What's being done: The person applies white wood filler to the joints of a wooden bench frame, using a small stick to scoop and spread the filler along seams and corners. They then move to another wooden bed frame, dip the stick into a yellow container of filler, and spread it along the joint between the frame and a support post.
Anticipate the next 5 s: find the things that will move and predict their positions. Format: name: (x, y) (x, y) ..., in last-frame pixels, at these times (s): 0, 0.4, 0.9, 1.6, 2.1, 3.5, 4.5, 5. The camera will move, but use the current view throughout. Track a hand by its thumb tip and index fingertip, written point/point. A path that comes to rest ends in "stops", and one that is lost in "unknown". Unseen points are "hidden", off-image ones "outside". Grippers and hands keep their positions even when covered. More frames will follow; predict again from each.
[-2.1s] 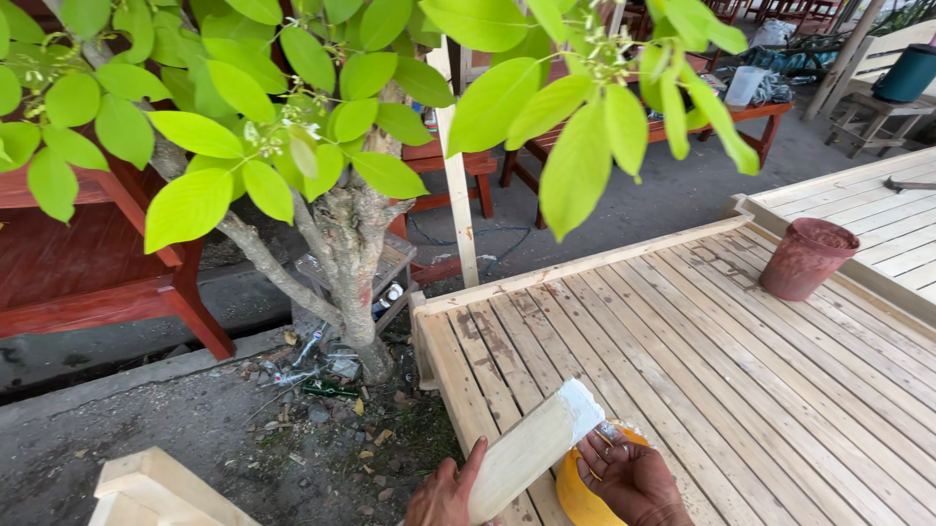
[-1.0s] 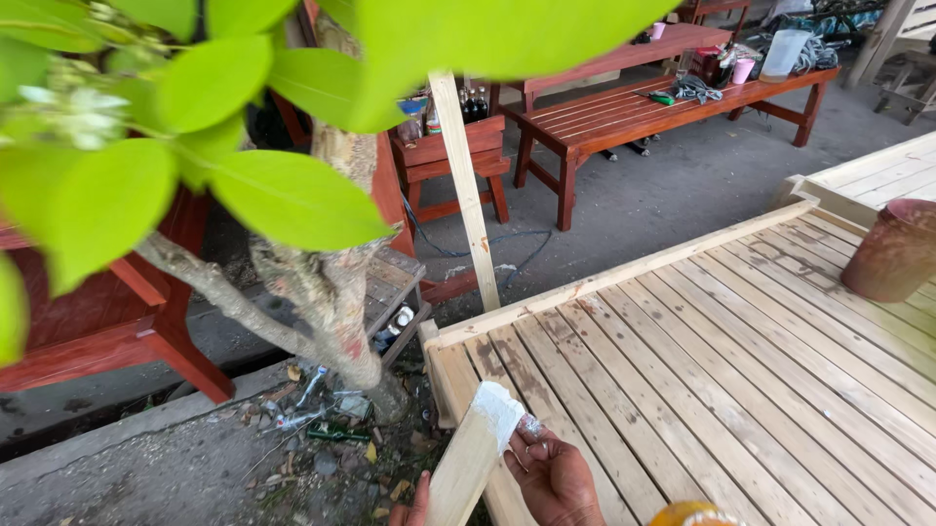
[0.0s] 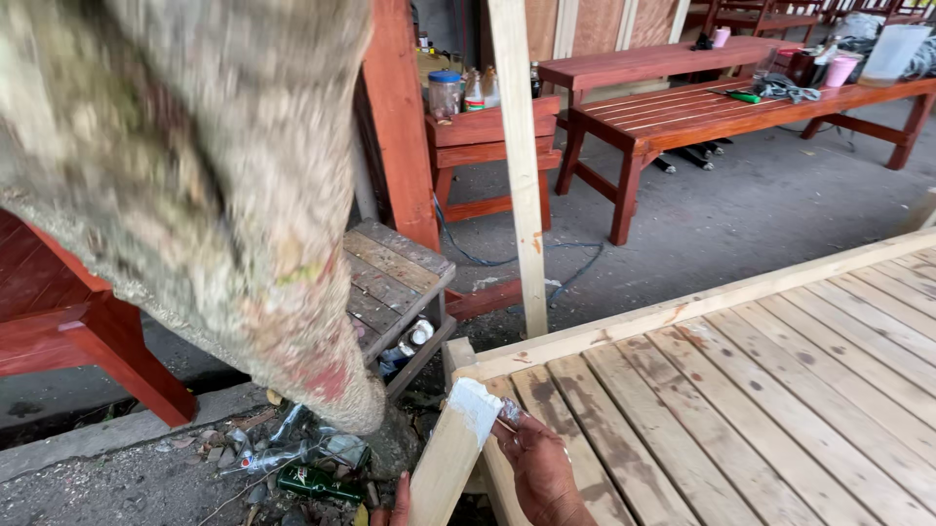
pale wooden board with white-coated end: (452, 453) (445, 418) (441, 406) (431, 406) (433, 403) (420, 394) stops
small filler applicator stick: (507, 415) (496, 374) (510, 356) (491, 352) (492, 345) (493, 353) (481, 363) (483, 361)
left hand: (411, 486)/(402, 448) (445, 485)/(405, 438) (446, 467)/(401, 421) (437, 475)/(387, 426) (432, 475)/(392, 418) (396, 470)/(373, 397) (384, 474)/(364, 399) (392, 473)/(370, 398)
right hand: (515, 433)/(497, 408) (504, 376)/(486, 367) (523, 358)/(511, 359) (493, 349)/(496, 350) (506, 346)/(490, 342) (490, 370)/(481, 351) (493, 356)/(489, 360) (493, 351)/(496, 352)

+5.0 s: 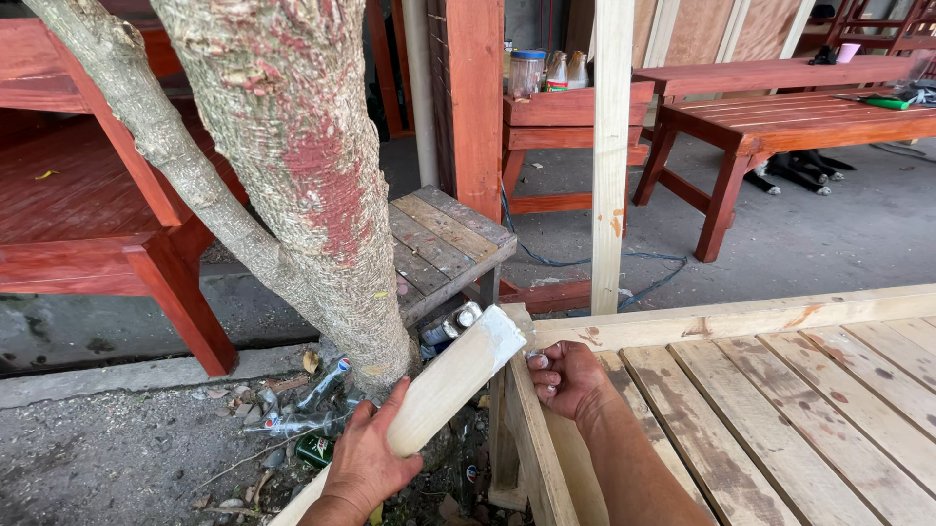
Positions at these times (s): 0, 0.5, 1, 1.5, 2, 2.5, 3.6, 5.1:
pale wooden board with white-coated end: (455, 380) (454, 371) (458, 367) (461, 360) (459, 356) (461, 355) (451, 380) (442, 387)
small filler applicator stick: (535, 359) (534, 365) (529, 344) (520, 355) (483, 384) (519, 348) (535, 342) (548, 354)
left hand: (414, 465)/(403, 376) (412, 458)/(403, 366) (419, 454)/(406, 365) (421, 450)/(407, 360) (422, 447)/(405, 357) (423, 446)/(406, 355) (410, 468)/(398, 377) (404, 478)/(391, 386)
right hand: (548, 350)/(551, 352) (550, 358)/(546, 359) (544, 340)/(542, 340) (533, 345)/(528, 348) (487, 349)/(474, 363) (467, 373)/(532, 344) (540, 358)/(532, 341) (563, 353)/(559, 351)

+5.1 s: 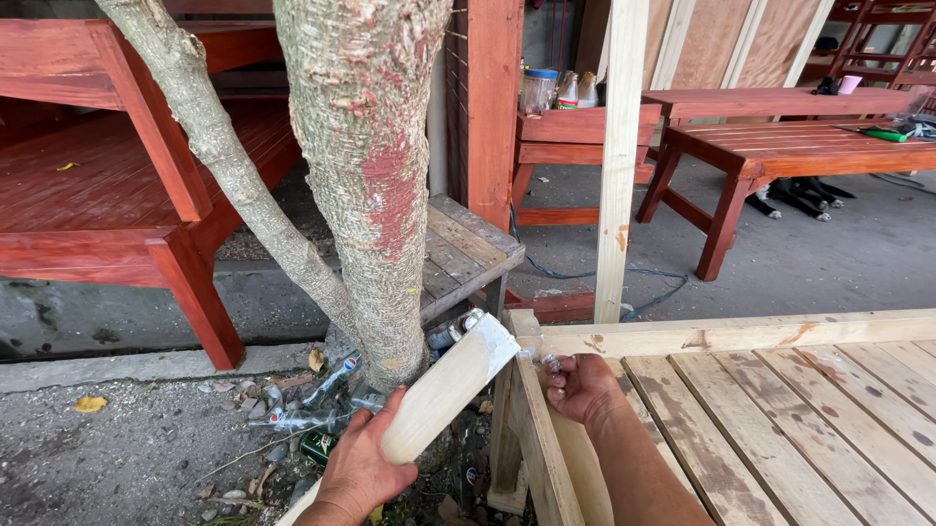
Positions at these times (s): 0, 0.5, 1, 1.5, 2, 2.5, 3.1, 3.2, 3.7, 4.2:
right hand: (564, 362)/(561, 360) (573, 351)/(575, 355) (577, 364)/(568, 364) (579, 338)/(569, 335) (568, 362)/(559, 340) (553, 381)/(540, 342) (559, 365)/(543, 336) (560, 367)/(545, 339) (560, 386)/(538, 344) (564, 384)/(546, 346)

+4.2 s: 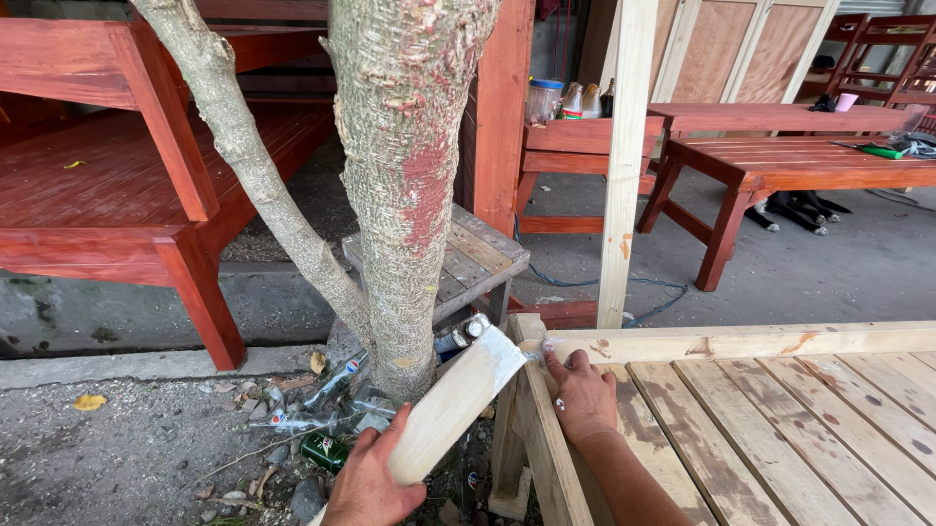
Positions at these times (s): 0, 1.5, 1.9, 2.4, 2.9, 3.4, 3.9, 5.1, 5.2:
pale wooden board with white-coated end: (455, 405) (483, 402) (486, 410) (489, 417) (495, 428) (486, 436) stops
small filler applicator stick: (548, 354) (573, 356) (573, 358) (570, 354) (572, 355) (570, 355) (567, 357) (564, 361) (562, 354)
left hand: (416, 495)/(402, 402) (438, 482)/(431, 391) (443, 490)/(434, 402) (446, 495)/(439, 413) (454, 501)/(446, 426) (445, 480)/(445, 427) (450, 497)/(448, 434) (450, 518)/(439, 434) (449, 518)/(437, 434)
right hand: (567, 390)/(549, 352) (577, 367)/(564, 356) (596, 373)/(580, 362) (575, 350)/(564, 361) (574, 352)/(575, 358) (533, 368)/(570, 352) (529, 378)/(544, 366) (550, 389)/(557, 358) (554, 380)/(551, 345)

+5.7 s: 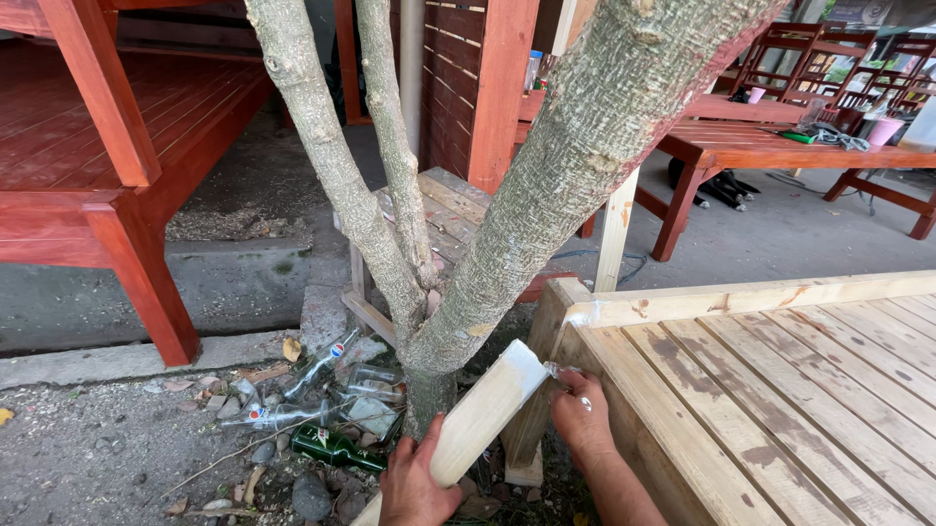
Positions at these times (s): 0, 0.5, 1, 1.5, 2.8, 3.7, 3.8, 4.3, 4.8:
pale wooden board with white-coated end: (487, 412) (492, 402) (521, 372) (516, 363) (512, 352) stops
small filler applicator stick: (557, 373) (559, 357) (578, 323) (599, 322) (568, 331) (571, 341) (570, 338) (565, 333) (562, 337)
left hand: (453, 493)/(436, 412) (460, 481)/(440, 401) (498, 447)/(471, 379) (497, 438)/(467, 372) (498, 426)/(467, 361) stops
right hand: (556, 392)/(564, 372) (552, 377)/(555, 355) (568, 350)/(569, 319) (602, 349)/(599, 322) (554, 377)/(578, 323) (550, 390)/(583, 334) (552, 387)/(589, 331) (548, 381)/(581, 323) (543, 388)/(575, 328)

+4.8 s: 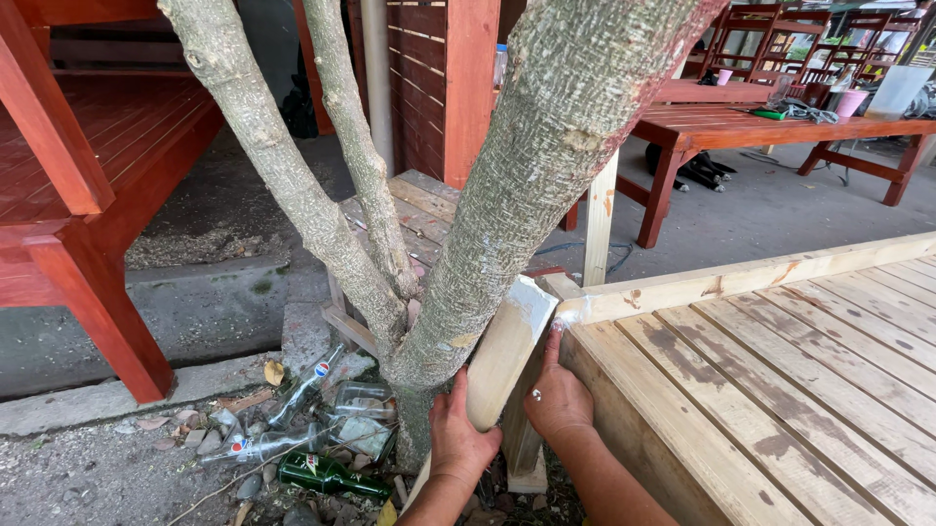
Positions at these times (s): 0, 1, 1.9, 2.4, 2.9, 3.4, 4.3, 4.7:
pale wooden board with white-coated end: (506, 352) (507, 355) (504, 381) (505, 381) (491, 389) (490, 381) (492, 369) (493, 369)
small filler applicator stick: (554, 335) (545, 379) (563, 327) (562, 323) (571, 335) (555, 351) stops
left hand: (495, 432)/(457, 366) (497, 432)/(459, 368) (482, 458)/(458, 388) (484, 460)/(460, 388) (482, 467)/(448, 399) (479, 460)/(445, 395) (480, 445)/(446, 379) (482, 446)/(446, 379)
right hand: (539, 389)/(568, 325) (539, 415)/(548, 369) (561, 353)/(555, 331) (558, 344)/(550, 324) (570, 355)/(565, 335) (551, 392)/(562, 344) (534, 399)/(560, 344) (531, 402)/(560, 345)

